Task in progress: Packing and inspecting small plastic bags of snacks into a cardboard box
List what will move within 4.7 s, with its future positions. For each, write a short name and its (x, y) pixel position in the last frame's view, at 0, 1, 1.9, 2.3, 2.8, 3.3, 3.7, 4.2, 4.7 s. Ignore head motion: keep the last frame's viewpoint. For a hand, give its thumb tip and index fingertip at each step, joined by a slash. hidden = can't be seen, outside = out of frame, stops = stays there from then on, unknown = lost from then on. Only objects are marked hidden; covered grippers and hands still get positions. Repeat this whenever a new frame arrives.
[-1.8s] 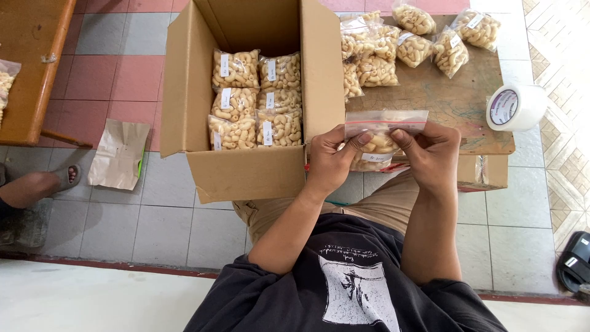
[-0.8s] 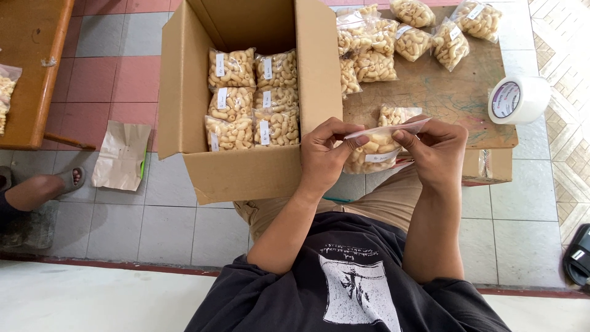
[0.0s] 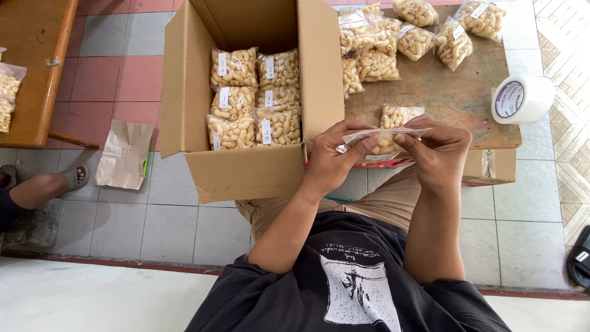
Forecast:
clear zip bag of macaroni snacks: (380, 148) (378, 147) (375, 142) (374, 140) (376, 140) (375, 146) (374, 146) (374, 144) (375, 135)
left hand: (375, 140)/(378, 134) (371, 141)/(372, 137) (357, 127)/(369, 132) (381, 144)/(372, 126) (385, 152)/(375, 123) (385, 157)/(362, 101) (380, 157)/(361, 121) (374, 149)/(347, 125) (371, 142)/(347, 116)
right hand: (392, 135)/(402, 132) (391, 138)/(399, 134) (393, 128)/(401, 126) (402, 121)/(416, 115) (377, 149)/(378, 137) (381, 146)/(381, 127) (385, 144)/(383, 127) (377, 153)/(385, 121) (379, 148)/(404, 111)

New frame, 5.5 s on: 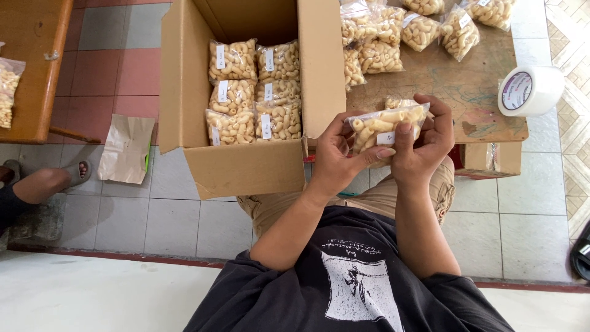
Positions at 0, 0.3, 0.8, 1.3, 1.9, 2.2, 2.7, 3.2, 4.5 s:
clear zip bag of macaroni snacks: (383, 129) (382, 128) (383, 128) (385, 127) (371, 121) (353, 102) (271, 65) (284, 91) (274, 83)
left hand: (388, 156)/(369, 118) (384, 140)/(368, 112) (385, 140)/(370, 120) (383, 141)/(370, 117) (371, 134)/(353, 110) (333, 130)/(299, 91) (228, 85)/(209, 54) (249, 107)/(252, 95) (251, 89)/(245, 73)
right hand: (409, 129)/(420, 100) (418, 117)/(410, 97) (423, 115)/(404, 122) (434, 111)/(414, 119) (384, 130)/(392, 102) (362, 100)/(373, 65) (251, 49)/(245, 30) (258, 78)/(259, 71) (243, 45)/(242, 43)

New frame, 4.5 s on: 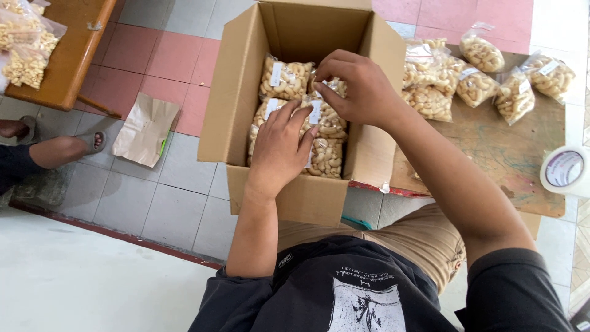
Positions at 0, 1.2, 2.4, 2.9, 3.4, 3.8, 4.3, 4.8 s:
clear zip bag of macaroni snacks: (408, 116) (408, 116) (452, 155) (465, 192) (452, 202) (445, 202) (442, 205) (433, 223)
left hand: (314, 128)/(310, 109) (420, 157)/(386, 129) (439, 162)/(413, 134) (471, 207)/(439, 178) (454, 218)/(448, 201) (448, 212)/(443, 198) (424, 189)/(426, 191) (428, 195)/(411, 174)
right hand: (318, 85)/(317, 82) (452, 134)/(455, 128) (468, 156)/(473, 144) (485, 201)/(507, 166) (465, 204)/(465, 192) (460, 196)/(458, 198) (495, 190)/(494, 176) (423, 234)/(438, 199)

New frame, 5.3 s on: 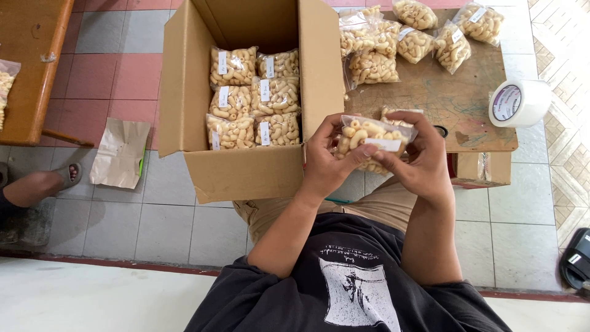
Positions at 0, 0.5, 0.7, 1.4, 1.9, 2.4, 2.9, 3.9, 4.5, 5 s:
clear zip bag of macaroni snacks: (371, 143) (380, 131) (380, 134) (378, 131) (374, 130) (367, 116) (279, 38) (276, 60) (273, 61) (280, 60)
left hand: (377, 153)/(357, 122) (376, 150)/(358, 118) (380, 155)/(361, 112) (378, 148)/(364, 112) (371, 144)/(358, 109) (361, 135)/(341, 100) (270, 101)/(245, 69) (276, 108)/(262, 92) (276, 107)/(261, 94) (367, 119)/(364, 91)
right hand: (374, 157)/(388, 117) (384, 138)/(397, 119) (382, 144)/(398, 119) (388, 134)/(399, 118) (384, 133)/(392, 126) (373, 126)/(387, 98) (280, 28)/outside (257, 55)/(251, 37) (247, 55)/(240, 29) (349, 41)/(349, 21)

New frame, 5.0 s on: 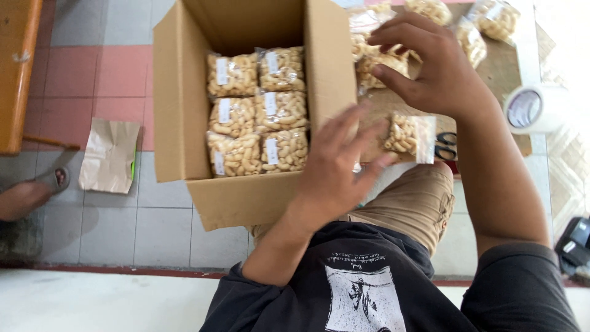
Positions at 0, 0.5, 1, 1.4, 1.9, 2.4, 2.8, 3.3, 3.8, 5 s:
clear zip bag of macaroni snacks: (408, 136) (408, 136) (415, 134) (420, 151) (411, 168) (411, 179) (410, 178) (417, 172) (415, 178) (410, 166)
left hand: (392, 156)/(387, 123) (411, 166)/(412, 140) (435, 179)/(409, 140) (420, 175)/(420, 150) (412, 178)/(417, 173) (401, 177)/(410, 180) (422, 192)/(419, 182) (427, 192)/(418, 170) (427, 196)/(396, 148) (419, 195)/(402, 151)
right hand: (370, 66)/(370, 42) (437, 136)/(447, 124) (436, 137)/(450, 118) (442, 159)/(449, 135) (433, 177)/(434, 171) (441, 171)/(437, 165) (433, 178)/(446, 154) (451, 161)/(471, 140) (428, 192)/(432, 166) (429, 180)/(437, 154)

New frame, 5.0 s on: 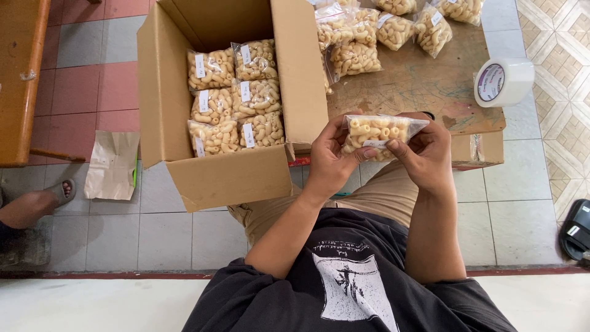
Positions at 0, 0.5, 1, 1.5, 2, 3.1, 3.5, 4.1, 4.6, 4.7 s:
clear zip bag of macaroni snacks: (378, 136) (377, 139) (375, 143) (366, 142) (354, 137) (182, 25) (197, 41) (192, 41) (190, 28) (190, 28)
left hand: (377, 154)/(359, 115) (373, 149)/(362, 125) (372, 149)/(363, 127) (369, 145)/(358, 121) (354, 141)/(335, 108) (227, 102)/(204, 82) (209, 97)/(191, 82) (217, 97)/(195, 81) (226, 86)/(203, 65) (259, 80)/(245, 57)
right hand: (389, 142)/(396, 119) (380, 150)/(389, 134) (379, 149)/(383, 130) (381, 143)/(390, 125) (363, 156)/(366, 100) (199, 33)/(195, 15) (208, 53)/(210, 43) (199, 29)/(186, 35) outside outside

